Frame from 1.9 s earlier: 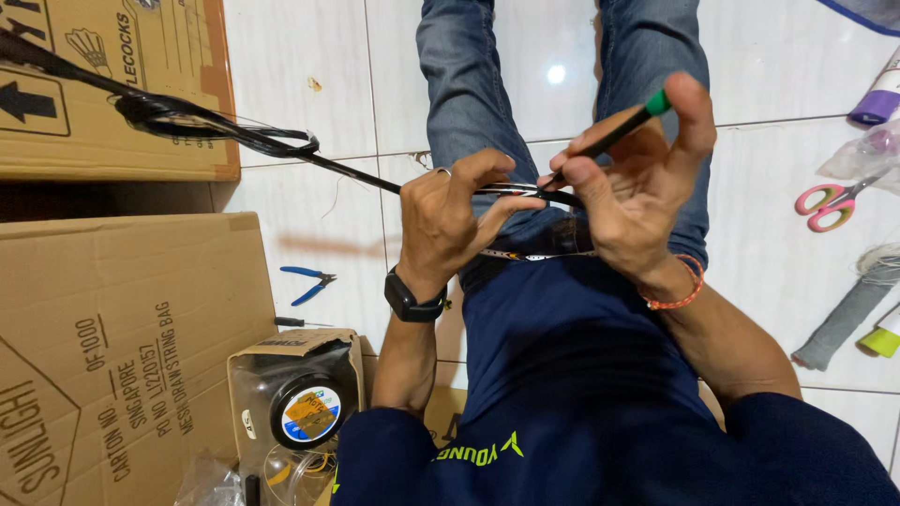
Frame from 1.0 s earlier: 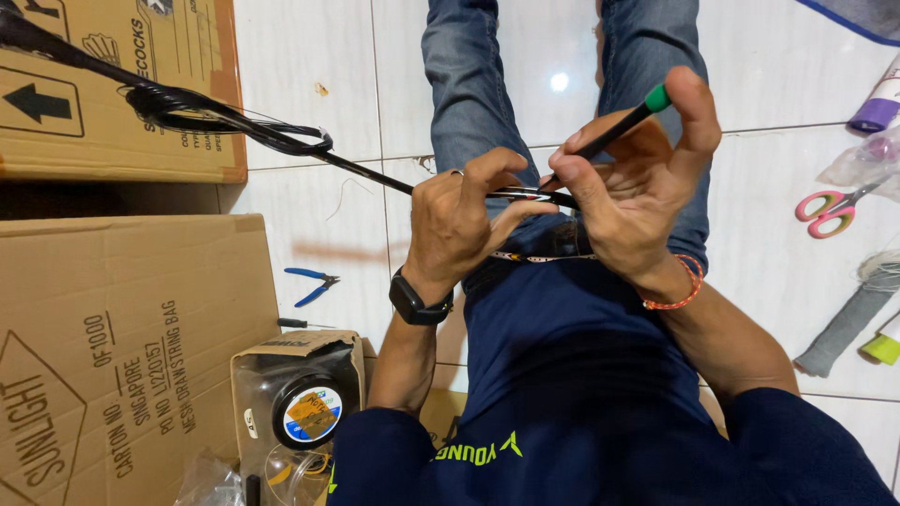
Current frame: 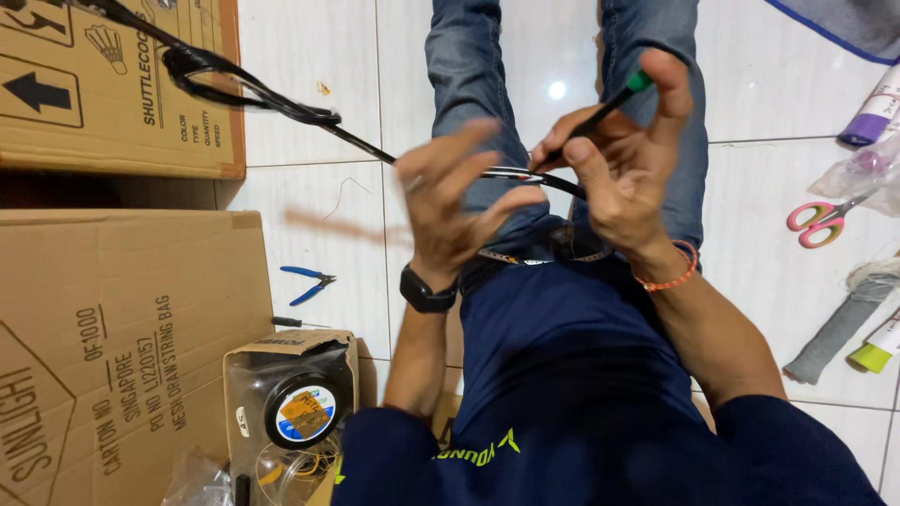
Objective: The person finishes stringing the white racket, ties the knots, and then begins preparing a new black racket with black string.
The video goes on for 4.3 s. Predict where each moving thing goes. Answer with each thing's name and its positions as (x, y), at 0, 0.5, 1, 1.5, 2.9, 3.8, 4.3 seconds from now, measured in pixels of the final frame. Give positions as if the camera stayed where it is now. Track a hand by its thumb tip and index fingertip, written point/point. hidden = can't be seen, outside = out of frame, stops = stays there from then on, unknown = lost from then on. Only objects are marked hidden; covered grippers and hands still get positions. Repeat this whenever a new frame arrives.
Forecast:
black badminton racket: (377, 153) (365, 122) (502, 107) (529, 129) stops
black awl with green cap: (591, 122) (558, 94) (578, 197) (562, 252) (605, 236) (573, 269) (562, 258)
coil of black string: (246, 87) (248, 45) (516, 39) (550, 72) (549, 77) (535, 83) (544, 81)
left hand: (548, 195)/(490, 155) (392, 121)/(343, 95) (505, 130)/(500, 78) (530, 154)/(531, 112) (532, 158)/(532, 116) (521, 167)/(517, 126) (526, 169)/(525, 127)
right hand: (571, 140)/(644, 62) (537, 108)/(609, 17) (558, 217)/(613, 156) (574, 264)/(557, 242) (604, 227)/(565, 236) (593, 281)/(573, 251) (575, 261)/(563, 244)

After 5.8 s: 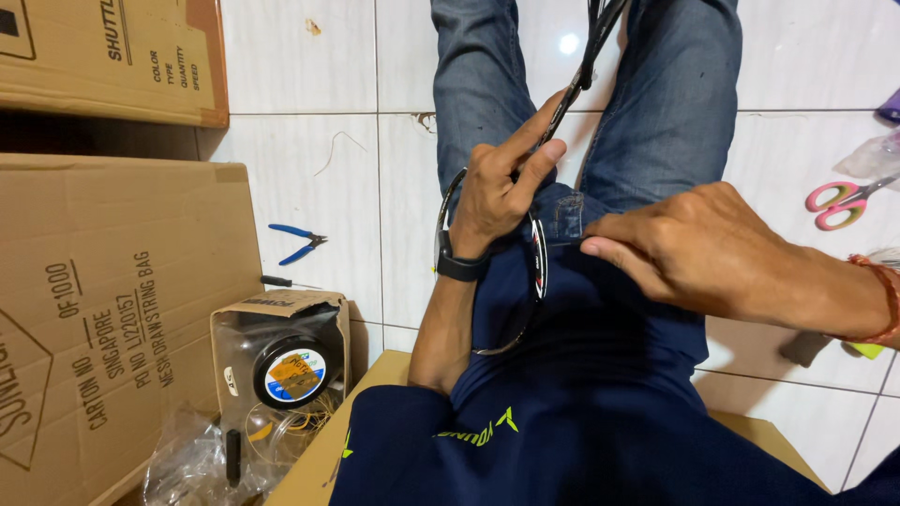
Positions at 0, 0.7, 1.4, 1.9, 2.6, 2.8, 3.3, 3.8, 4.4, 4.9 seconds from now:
black badminton racket: (560, 112) (566, 117) (558, 120) (571, 129) (462, 67) (407, 72) (413, 75) (429, 68) (443, 79) (460, 87)
black awl with green cap: (579, 243) (574, 241) (574, 248) (573, 245) (649, 169) (639, 136) (568, 117) (542, 120) (538, 101) (539, 90)
coil of black string: (599, 35) (604, 38) (602, 37) (621, 38) outside outside outside outside outside outside
left hand: (556, 150)/(558, 98) (561, 148)/(567, 102) (551, 160)/(557, 108) (563, 162)/(570, 113) (473, 83)/(466, 38) (423, 94)/(407, 61) (425, 112)/(402, 57) (436, 108)/(421, 49) (437, 122)/(430, 44) (443, 146)/(450, 85)
right hand: (593, 248)/(600, 242) (587, 244)/(610, 243) (595, 260)/(580, 241) (591, 254)/(591, 246) (620, 194)/(617, 162) (603, 157)/(584, 131) (543, 139)/(661, 50) (518, 138)/(610, 62) (513, 117)/(610, 38) (519, 100)/(621, 24)

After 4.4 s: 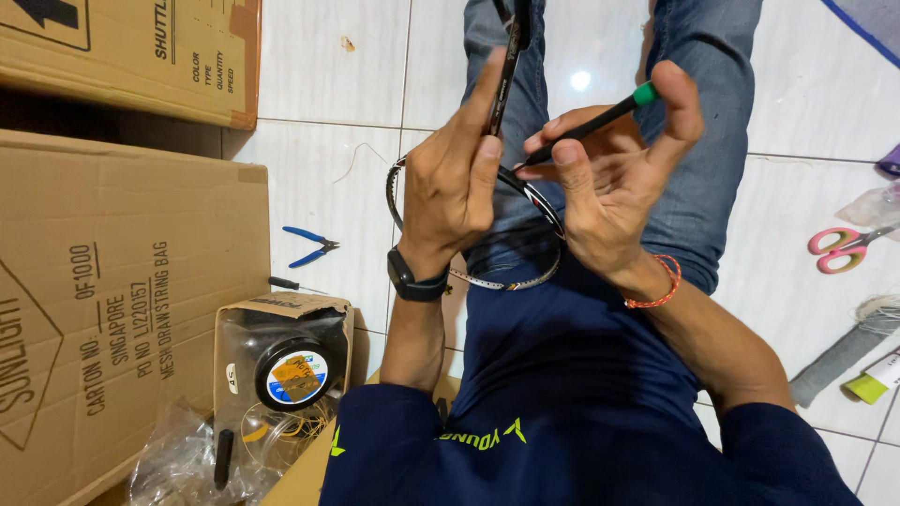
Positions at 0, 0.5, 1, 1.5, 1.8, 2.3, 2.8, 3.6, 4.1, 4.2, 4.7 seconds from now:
black badminton racket: (501, 101) (512, 110) (499, 102) (506, 107) (501, 112) (501, 115) (503, 117) (504, 117) (508, 119) (506, 116) (519, 116)
black awl with green cap: (588, 128) (586, 118) (577, 113) (576, 121) (569, 128) (580, 130) (578, 132) (585, 132) (580, 127) (580, 128) (609, 136)
coil of black string: (516, 20) (549, 18) (517, 14) (523, 18) (513, 22) (515, 21) (518, 26) (519, 26) (527, 27) (522, 25) (540, 23)
left hand: (490, 139)/(493, 70) (491, 162)/(502, 107) (482, 159)/(488, 99) (495, 168)/(497, 139) (493, 180)/(495, 150) (495, 180)/(492, 151) (494, 183)/(492, 157) (496, 181)/(494, 156) (500, 183)/(498, 157) (497, 180)/(495, 157) (510, 180)/(510, 157)
right hand: (561, 140)/(661, 77) (567, 125)/(667, 66) (554, 120)/(654, 59) (547, 132)/(647, 71) (539, 146)/(637, 70) (549, 145)/(658, 79) (544, 149)/(652, 84) (549, 146)/(664, 77) (549, 144)/(656, 68) (549, 147)/(651, 70) (574, 150)/(695, 87)

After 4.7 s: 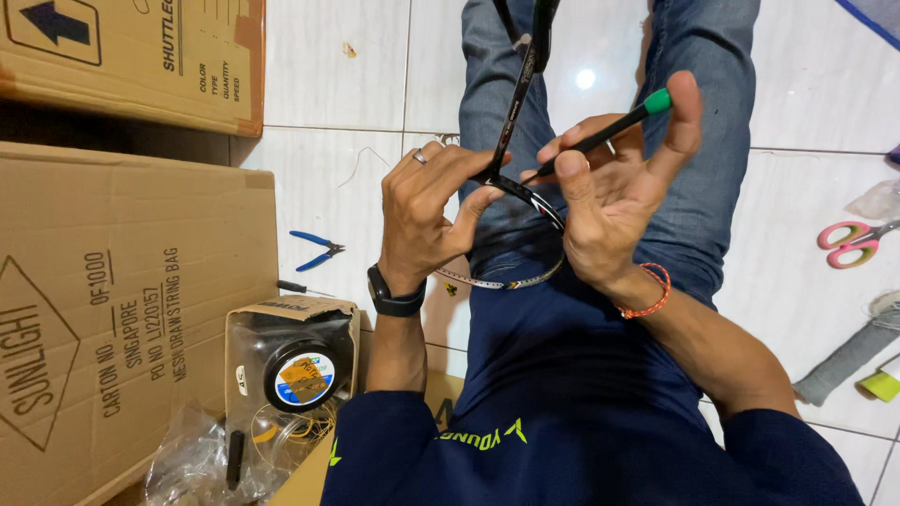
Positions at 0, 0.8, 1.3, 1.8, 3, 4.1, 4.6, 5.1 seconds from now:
black badminton racket: (510, 121) (516, 125) (509, 120) (515, 121) (503, 130) (549, 86) (605, 92) (598, 82)
black awl with green cap: (600, 138) (605, 139) (604, 147) (601, 139) (609, 173) (713, 90) (764, 110) hidden
coil of black string: (527, 29) (538, 32) (524, 30) (529, 24) (508, 33) outside outside outside
left hand: (502, 184)/(503, 161) (505, 184)/(505, 158) (498, 184)/(503, 161) (509, 179)/(512, 156) (498, 188)/(500, 168) (548, 155)/(530, 149) (565, 151)/(568, 136) (525, 136)/(536, 115)
right hand: (567, 153)/(684, 87) (580, 157)/(692, 92) (570, 160)/(689, 105) (580, 156)/(677, 80) (574, 189)/(679, 135) (694, 106)/(786, 21) (761, 135)/(779, 112) outside

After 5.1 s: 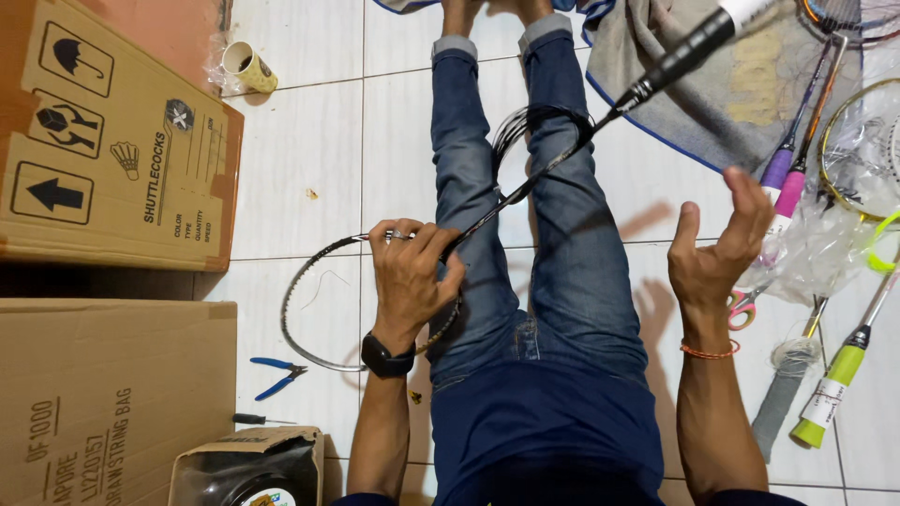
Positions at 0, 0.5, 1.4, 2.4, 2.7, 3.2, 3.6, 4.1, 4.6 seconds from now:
black badminton racket: (495, 211) (458, 208) (471, 135) (494, 118) (489, 147) (500, 179) (503, 182) (521, 174) (550, 156)
coil of black string: (541, 149) (532, 192) (479, 110) (507, 177) (499, 245) (513, 271) (518, 277) (513, 283) (531, 271)
left hand: (450, 252)/(456, 236) (388, 196)/(414, 176) (441, 85)/(453, 78) (487, 171)/(489, 140) (499, 235)/(490, 202) (509, 276)/(501, 232) (523, 284)/(512, 244) (510, 272)/(517, 257) (517, 263)/(523, 250)
right hand: (696, 205)/(731, 172) (644, 215)/(644, 207) (551, 216)/(529, 206) (547, 257)/(519, 236) (528, 297)/(523, 319) (520, 213)/(500, 200) (520, 221)/(508, 205) (524, 188)/(519, 167) (552, 161)/(548, 149)

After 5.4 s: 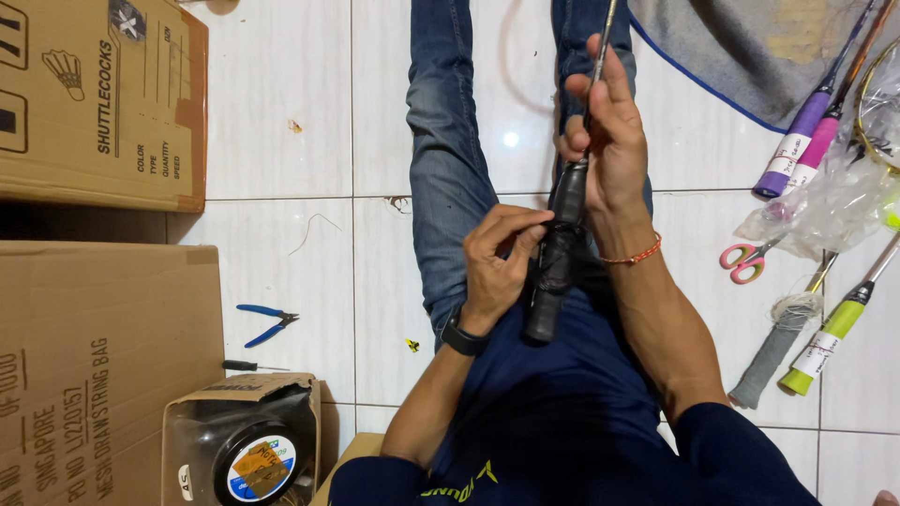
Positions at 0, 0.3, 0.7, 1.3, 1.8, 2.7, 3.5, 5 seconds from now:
black badminton racket: (598, 73) (596, 81) (600, 82) (612, 82) (623, 65) (657, 63) (654, 40) (503, 218)
coil of black string: (561, 245) (565, 248) (583, 237) (561, 259) (538, 246) (524, 228) (493, 257) (552, 99)
left hand: (542, 224)/(550, 214) (551, 231)/(559, 218) (555, 238)/(569, 209) (545, 251)/(556, 245) (538, 250)/(553, 239) (573, 220)/(520, 215) (511, 257)/(502, 257) (494, 64)/(549, 86)
right hand: (598, 86)/(596, 44) (602, 93)/(591, 57) (606, 93)/(592, 57) (622, 87)/(610, 55) (628, 69)/(634, 33) (661, 62)/(687, 21) (653, 32)/outside (612, 58)/(579, 94)

